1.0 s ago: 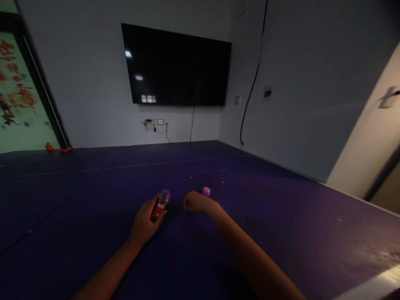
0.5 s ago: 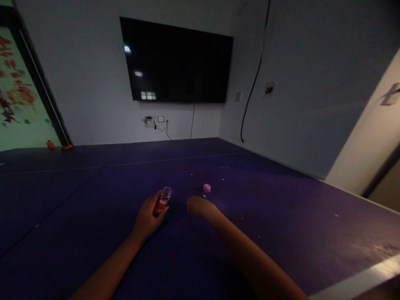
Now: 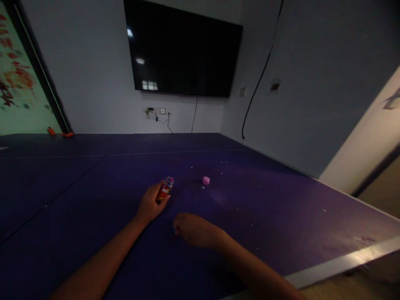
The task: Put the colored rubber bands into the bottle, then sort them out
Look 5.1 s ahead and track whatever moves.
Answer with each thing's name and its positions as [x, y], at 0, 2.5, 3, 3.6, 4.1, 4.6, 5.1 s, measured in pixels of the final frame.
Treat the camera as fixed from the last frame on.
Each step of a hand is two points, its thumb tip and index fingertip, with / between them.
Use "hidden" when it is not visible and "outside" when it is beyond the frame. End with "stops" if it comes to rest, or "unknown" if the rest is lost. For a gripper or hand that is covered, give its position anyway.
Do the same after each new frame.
pink bottle cap with loop: [206, 181] [206, 181] [206, 181] [206, 181] [206, 181] [193, 176] [174, 181]
right hand: [178, 234]/[176, 233] [167, 173]/[168, 185] unknown

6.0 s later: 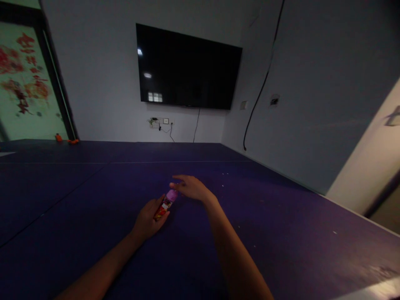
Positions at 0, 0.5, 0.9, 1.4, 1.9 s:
small clear bottle with colorful label: [163, 208] [162, 209] [161, 206] [164, 208] [236, 185]
pink bottle cap with loop: [172, 195] [171, 196] [169, 195] [171, 195] [237, 172]
right hand: [169, 188]/[170, 182] [169, 200]/[166, 192] [165, 189]/[170, 191] [165, 200]/[170, 201] [234, 177]/[237, 176]

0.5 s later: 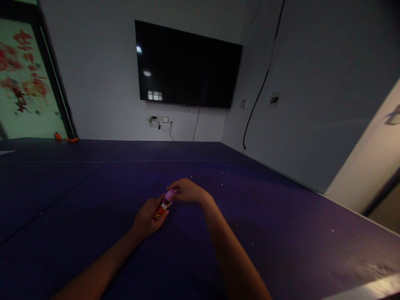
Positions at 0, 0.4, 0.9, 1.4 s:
small clear bottle with colorful label: [162, 208] [161, 205] [163, 206] [236, 184]
pink bottle cap with loop: [170, 195] [168, 194] [171, 194] [236, 171]
right hand: [168, 198]/[166, 191] [164, 187]/[170, 190] [165, 198]/[170, 199] [234, 176]/[237, 174]

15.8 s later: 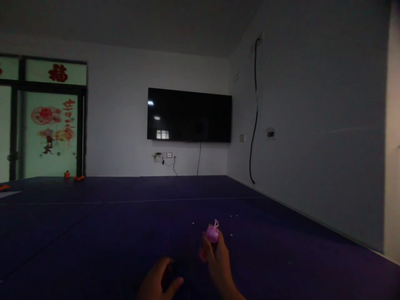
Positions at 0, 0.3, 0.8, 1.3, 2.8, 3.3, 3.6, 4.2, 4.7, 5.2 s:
small clear bottle with colorful label: [206, 248] [177, 275] [172, 270] [170, 270] [167, 266] stops
pink bottle cap with loop: [212, 233] [188, 255] [190, 258] [190, 256] [185, 259] stops
left hand: [179, 277]/[175, 263] [181, 288]/[178, 258] [166, 284]/[171, 264] [165, 287]/[170, 267] [160, 280]/[164, 258] stops
right hand: [207, 238]/[206, 230] [183, 266]/[182, 251] [189, 255]/[189, 264] [189, 255]/[186, 264] [185, 260]/[185, 245] [186, 257]/[181, 263] [185, 264]/[185, 246] [182, 269]/[183, 249] [182, 269]/[181, 253] [183, 265]/[181, 249]

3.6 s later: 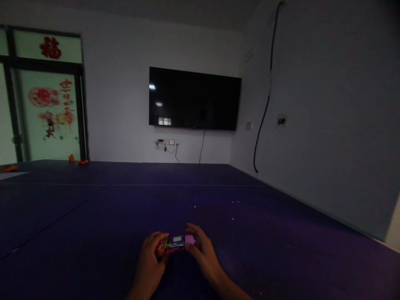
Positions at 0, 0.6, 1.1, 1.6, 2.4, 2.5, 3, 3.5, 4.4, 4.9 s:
small clear bottle with colorful label: [171, 244] [171, 244] [170, 244] [170, 244] [169, 241] [170, 241] [168, 226] [175, 211] [174, 215] [169, 216]
pink bottle cap with loop: [189, 241] [190, 240] [189, 241] [189, 240] [221, 227] stops
left hand: [164, 254]/[170, 237] [164, 254]/[169, 237] [163, 255]/[167, 237] [162, 255]/[167, 237] [164, 250]/[164, 236] [165, 250]/[165, 236] [160, 232]/[166, 217] [169, 224]/[164, 208] [176, 226]/[177, 218] [172, 222]/[172, 220]
right hand: [187, 243]/[187, 227] [185, 247]/[185, 230] [185, 247]/[184, 233] [185, 244]/[183, 230] [221, 227]/[217, 218] [222, 228]/[218, 216] [178, 235]/[173, 220] [175, 229]/[173, 222] [178, 229]/[171, 218] [189, 242]/[177, 236]

